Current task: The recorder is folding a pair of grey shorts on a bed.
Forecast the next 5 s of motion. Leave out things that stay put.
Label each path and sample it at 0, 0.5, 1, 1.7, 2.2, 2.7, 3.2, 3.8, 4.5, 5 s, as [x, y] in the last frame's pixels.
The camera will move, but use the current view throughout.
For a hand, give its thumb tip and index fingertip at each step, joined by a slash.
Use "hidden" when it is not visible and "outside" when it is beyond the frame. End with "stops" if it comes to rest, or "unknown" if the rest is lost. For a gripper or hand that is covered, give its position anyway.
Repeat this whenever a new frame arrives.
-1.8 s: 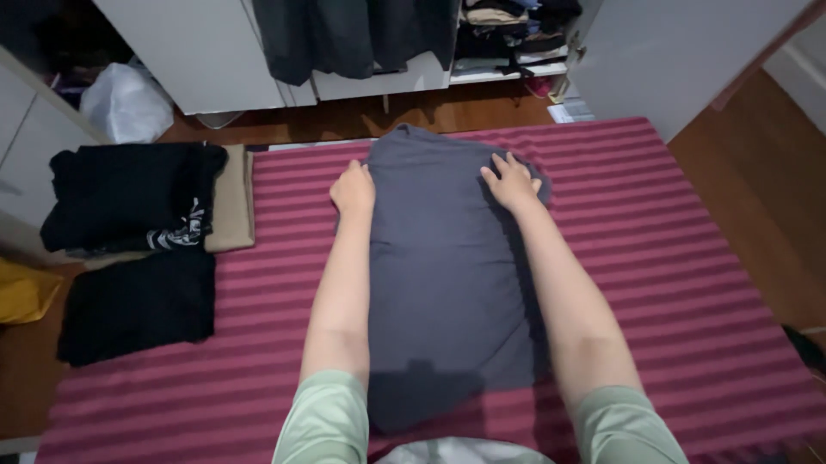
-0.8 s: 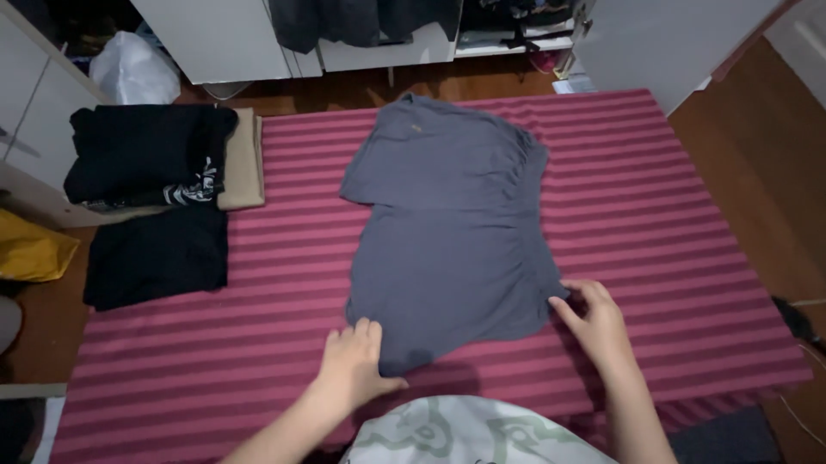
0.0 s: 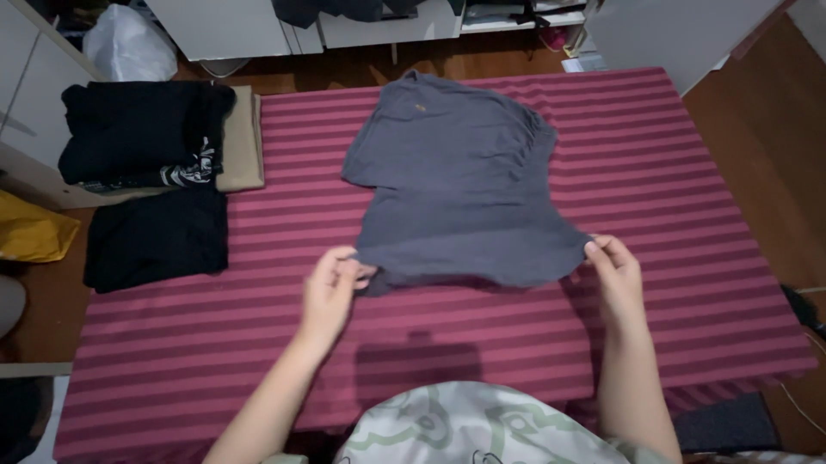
grey shorts: [454, 193] [455, 193] [456, 197] [453, 215] [453, 208] [464, 179] [456, 179] [451, 213] stops
left hand: [357, 265]/[361, 254] [406, 294]/[403, 270] [402, 315]/[375, 311] [394, 195]/[378, 187] [378, 170]/[371, 170] [365, 136]/[364, 95] [275, 85]/[277, 58] [374, 117]/[373, 101] [373, 153]/[367, 151] [397, 139]/[363, 117]
right hand: [590, 246]/[587, 250] [574, 255]/[577, 255] [577, 257]/[587, 264] [521, 200]/[539, 199] [522, 195]/[541, 202] [601, 126]/[602, 124] [636, 126]/[640, 109] [529, 149]/[543, 147] [466, 171]/[463, 160] [465, 174]/[461, 163]

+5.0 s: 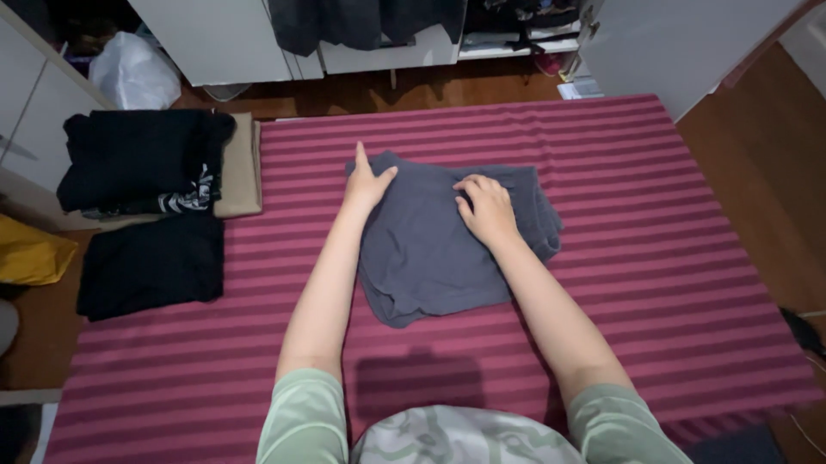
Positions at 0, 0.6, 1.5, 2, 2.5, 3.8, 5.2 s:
left hand: [391, 166]/[358, 144] [335, 158]/[319, 147] [400, 196]/[374, 169] [400, 195]/[388, 170] [398, 322]/[394, 298] [400, 333]/[399, 327] [360, 291]/[369, 283]
right hand: [459, 200]/[455, 189] [459, 200]/[456, 190] [490, 178]/[503, 159] [497, 184]/[510, 163] [540, 250]/[558, 244] [538, 238]/[551, 213] [578, 210]/[582, 212]

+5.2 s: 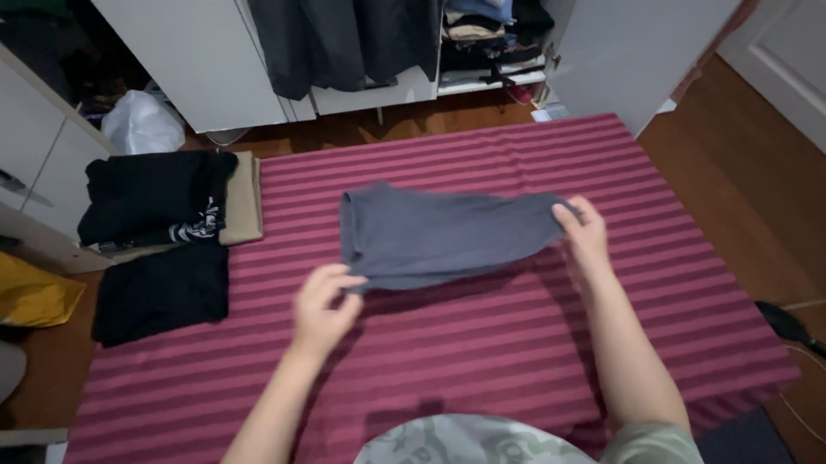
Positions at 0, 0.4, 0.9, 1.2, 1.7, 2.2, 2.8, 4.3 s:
grey shorts: [445, 235] [417, 286] [418, 267] [429, 277] [433, 281] [427, 280] [420, 285] [420, 288]
left hand: [355, 294]/[363, 285] [277, 220]/[291, 207] [355, 357]/[368, 349] [377, 344]/[360, 345] [384, 233]/[362, 216] [359, 245]/[338, 243] [325, 254]/[316, 261] [363, 371]/[372, 359]
right hand: [555, 209]/[559, 212] [571, 177]/[580, 194] [540, 253]/[558, 264] [537, 249]/[539, 249] [495, 210]/[515, 212] [486, 209]/[506, 216] [493, 216]/[509, 221] [510, 278]/[530, 278]

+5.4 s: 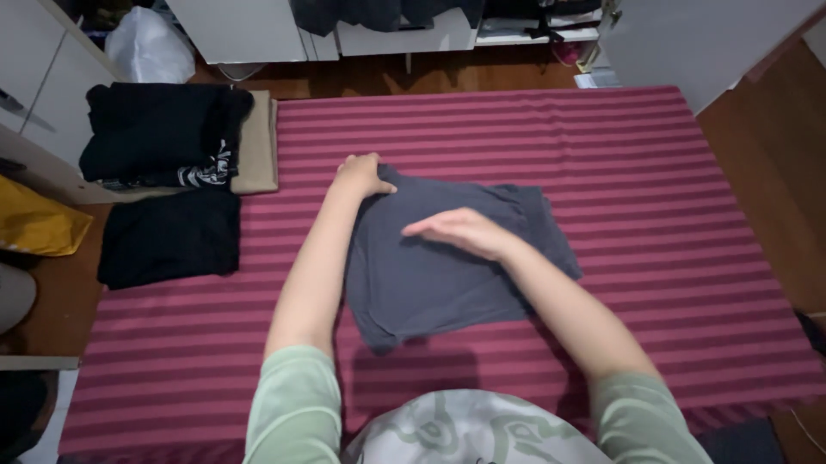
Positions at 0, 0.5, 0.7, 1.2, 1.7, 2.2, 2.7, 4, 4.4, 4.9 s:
grey shorts: [449, 258] [452, 270] [457, 264] [460, 271] [460, 272] [461, 272] [455, 272] [459, 271] [448, 268] [455, 272]
left hand: [394, 190]/[383, 161] [397, 233]/[404, 222] [406, 294]/[416, 280] [395, 277]/[401, 267] [398, 311]/[406, 300] [415, 260]/[413, 234] [378, 240]/[354, 221] [375, 235]/[345, 230] [347, 221]/[341, 208] [422, 223]/[419, 202]
right hand: [427, 221]/[409, 223] [495, 220]/[499, 211] [524, 227]/[523, 188] [512, 214]/[505, 195] [535, 218]/[538, 220] [539, 234]/[529, 224] [528, 217]/[548, 198] [514, 223]/[512, 219] [518, 231]/[506, 223] [468, 220]/[450, 206]

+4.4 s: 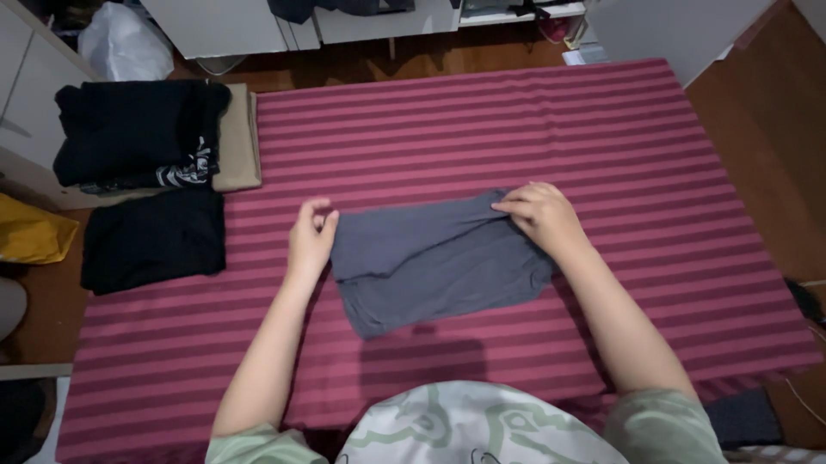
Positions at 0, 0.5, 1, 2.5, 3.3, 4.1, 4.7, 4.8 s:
grey shorts: [439, 258] [447, 262] [452, 258] [432, 247] [435, 239] [435, 240] [431, 213] [427, 188]
left hand: [334, 215]/[327, 202] [411, 213]/[406, 192] [397, 233]/[386, 200] [381, 353]/[385, 341] [381, 238]/[402, 228] [351, 307]/[393, 271] [386, 251]/[391, 234] [383, 190]/[381, 175]
right hand: [508, 217]/[496, 209] [457, 208]/[438, 194] [482, 209]/[506, 177] [411, 155]/[408, 118] [505, 297]/[472, 286] [500, 319]/[470, 288] [485, 236]/[476, 225] [490, 188]/[482, 175]

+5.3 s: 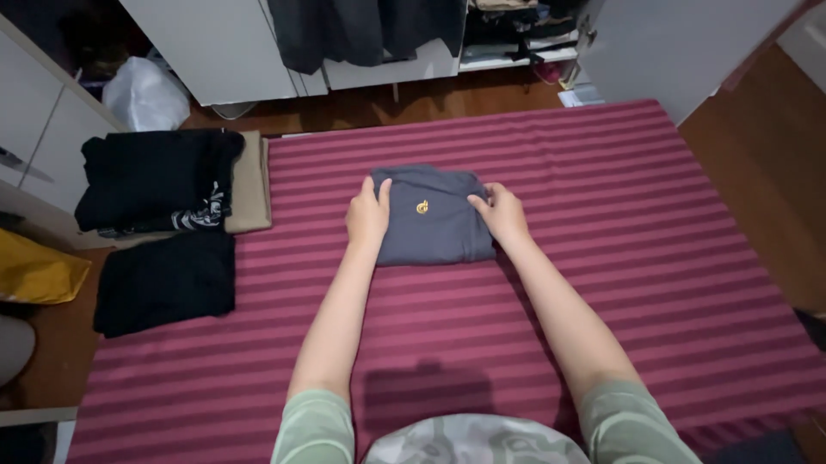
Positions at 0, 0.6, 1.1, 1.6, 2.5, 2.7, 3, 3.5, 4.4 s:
grey shorts: [431, 217] [431, 216] [424, 216] [424, 220] [426, 222] [428, 219] [426, 196] [436, 261] [433, 268]
left hand: [388, 180]/[373, 180] [432, 237]/[431, 207] [375, 270]/[387, 256] [375, 268]/[385, 257] [396, 196]/[359, 184] [405, 193]/[368, 181] [399, 190]/[374, 142] [404, 337]/[413, 314] [400, 237]/[382, 223]
right hand: [470, 196]/[484, 188] [430, 233]/[425, 205] [483, 267]/[468, 246] [487, 264]/[494, 261] [451, 199]/[482, 177] [447, 195]/[471, 174] [461, 189]/[465, 134] [515, 296]/[497, 290] [457, 250]/[458, 219]

